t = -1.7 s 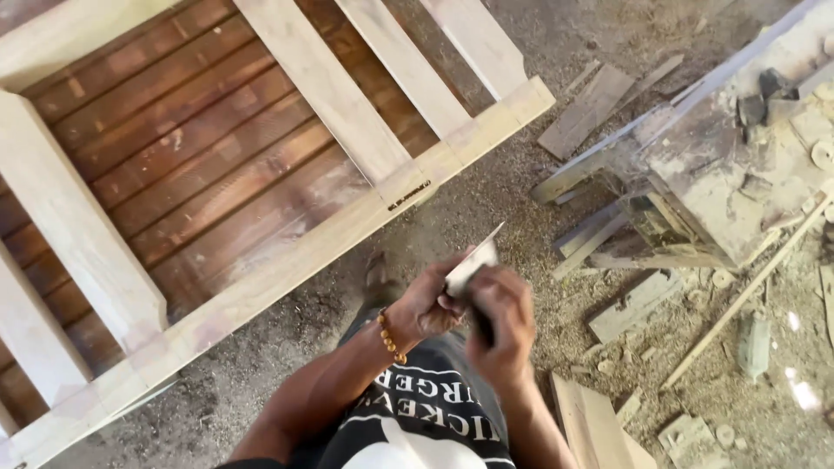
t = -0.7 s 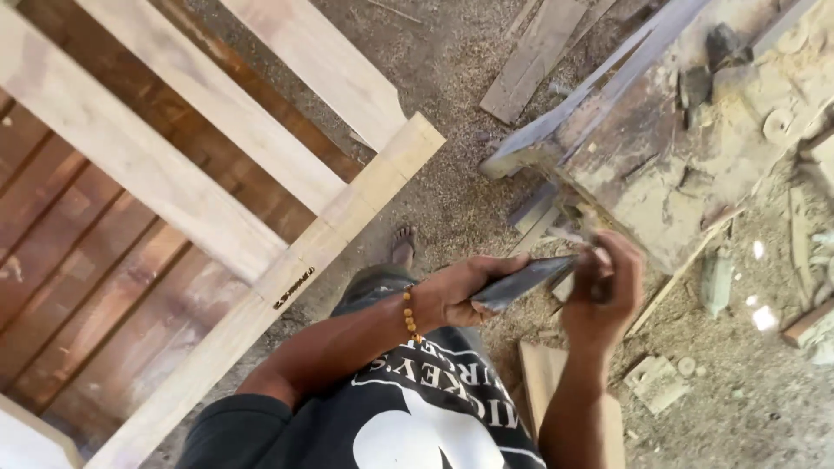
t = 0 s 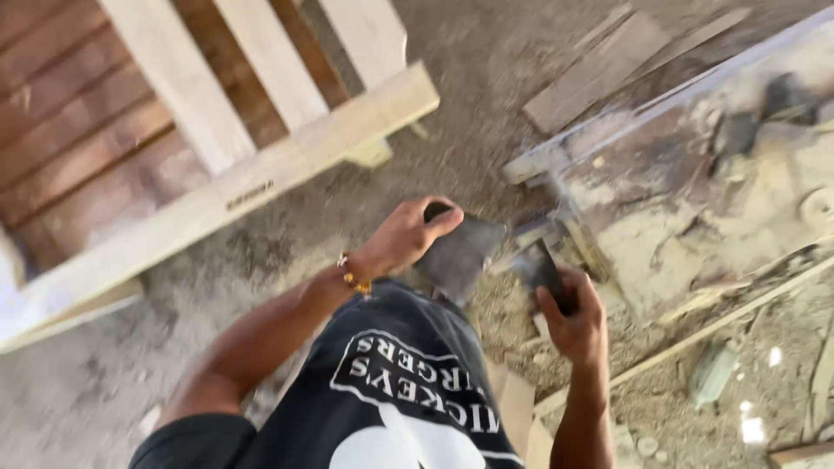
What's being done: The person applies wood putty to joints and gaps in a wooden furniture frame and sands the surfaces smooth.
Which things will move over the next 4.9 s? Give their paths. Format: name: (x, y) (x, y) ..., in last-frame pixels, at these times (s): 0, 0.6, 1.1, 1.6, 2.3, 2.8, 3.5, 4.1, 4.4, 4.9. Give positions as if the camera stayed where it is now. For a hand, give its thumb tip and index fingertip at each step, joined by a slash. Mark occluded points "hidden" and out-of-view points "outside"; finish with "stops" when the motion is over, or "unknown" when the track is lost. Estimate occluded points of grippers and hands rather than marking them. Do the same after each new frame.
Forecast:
dark gray metal putty scraper: (456, 253) (313, 220) (207, 217) (216, 232) (222, 235) (257, 283) (252, 414) (91, 419) outside outside
bluish steel putty scraper: (540, 272) (429, 225) (377, 160) (374, 166) (378, 161) (383, 242) (272, 393) (170, 350) (49, 364) (128, 336)
left hand: (461, 213)/(459, 214) (294, 202)/(293, 217) (193, 197)/(196, 193) (213, 210)/(208, 215) (217, 216)/(214, 218) (235, 287)/(247, 295) (238, 419)/(224, 396) (80, 421)/(69, 401) outside outside
right hand: (537, 286)/(548, 269) (428, 237)/(422, 217) (371, 167)/(386, 153) (376, 171)/(374, 158) (375, 162)/(377, 154) (386, 245)/(391, 223) (281, 401)/(260, 383) (188, 359)/(162, 348) (92, 387)/(25, 389) (132, 343)/(128, 320)

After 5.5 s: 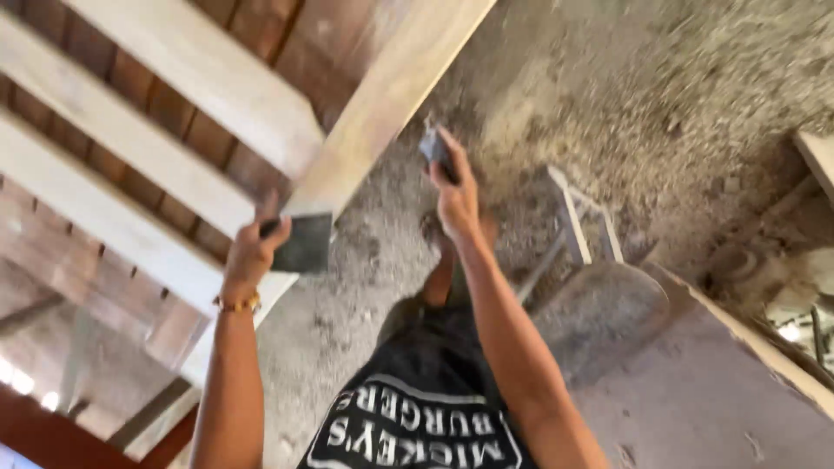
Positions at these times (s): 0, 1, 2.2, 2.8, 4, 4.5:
dark gray metal putty scraper: (298, 242) (310, 250) (219, 409) (175, 390) (149, 391) (149, 384)
bluish steel putty scraper: (437, 151) (420, 148) (259, 410) (284, 350) (253, 374) (228, 394)
left hand: (288, 211)/(284, 198) (307, 229)/(302, 226) (215, 409)/(223, 387) (151, 374)/(179, 353) (120, 380)/(160, 357) (122, 378)/(154, 351)
right hand: (437, 153)/(444, 122) (420, 153)/(416, 133) (267, 432)/(242, 414) (282, 354)/(285, 336) (247, 384)/(248, 366) (242, 397)/(232, 383)

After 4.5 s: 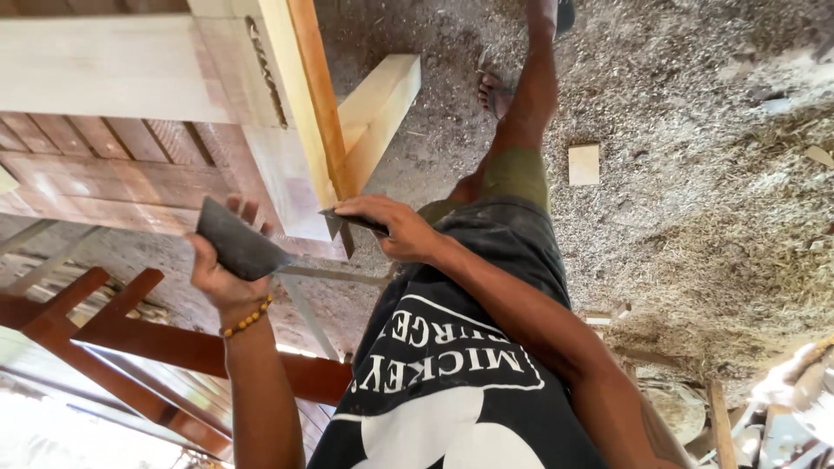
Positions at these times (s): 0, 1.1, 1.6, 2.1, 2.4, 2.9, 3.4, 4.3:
dark gray metal putty scraper: (240, 244) (350, 257) (354, 256) (293, 198) (181, 205) (222, 210) (242, 219) (271, 235)
bluish steel putty scraper: (349, 225) (376, 288) (425, 250) (400, 159) (343, 15) (328, 18) outside (309, 2)
left hand: (185, 238)/(217, 201) (303, 263)/(337, 228) (318, 264)/(325, 236) (266, 216)/(281, 198) (118, 221)/(157, 200) (177, 222)/(201, 204) (202, 224)/(226, 206) (232, 238)/(251, 211)
right hand: (375, 226)/(341, 204) (377, 290)/(338, 264) (431, 271)/(403, 241) (447, 188)/(367, 182) (351, 19)/outside (341, 21)/outside (342, 18)/outside (328, 26)/outside

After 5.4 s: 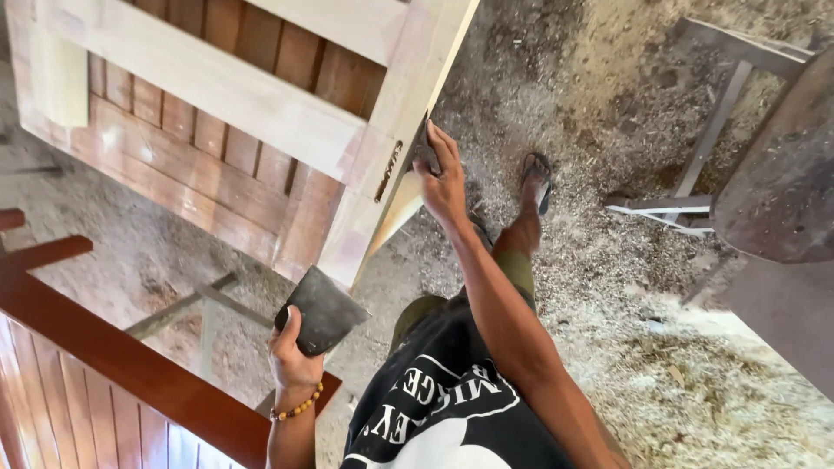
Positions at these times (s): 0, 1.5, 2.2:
dark gray metal putty scraper: (321, 311) (349, 257) (324, 233)
left hand: (290, 308)/(305, 291) (321, 250)/(338, 242) (296, 226)/(315, 213)

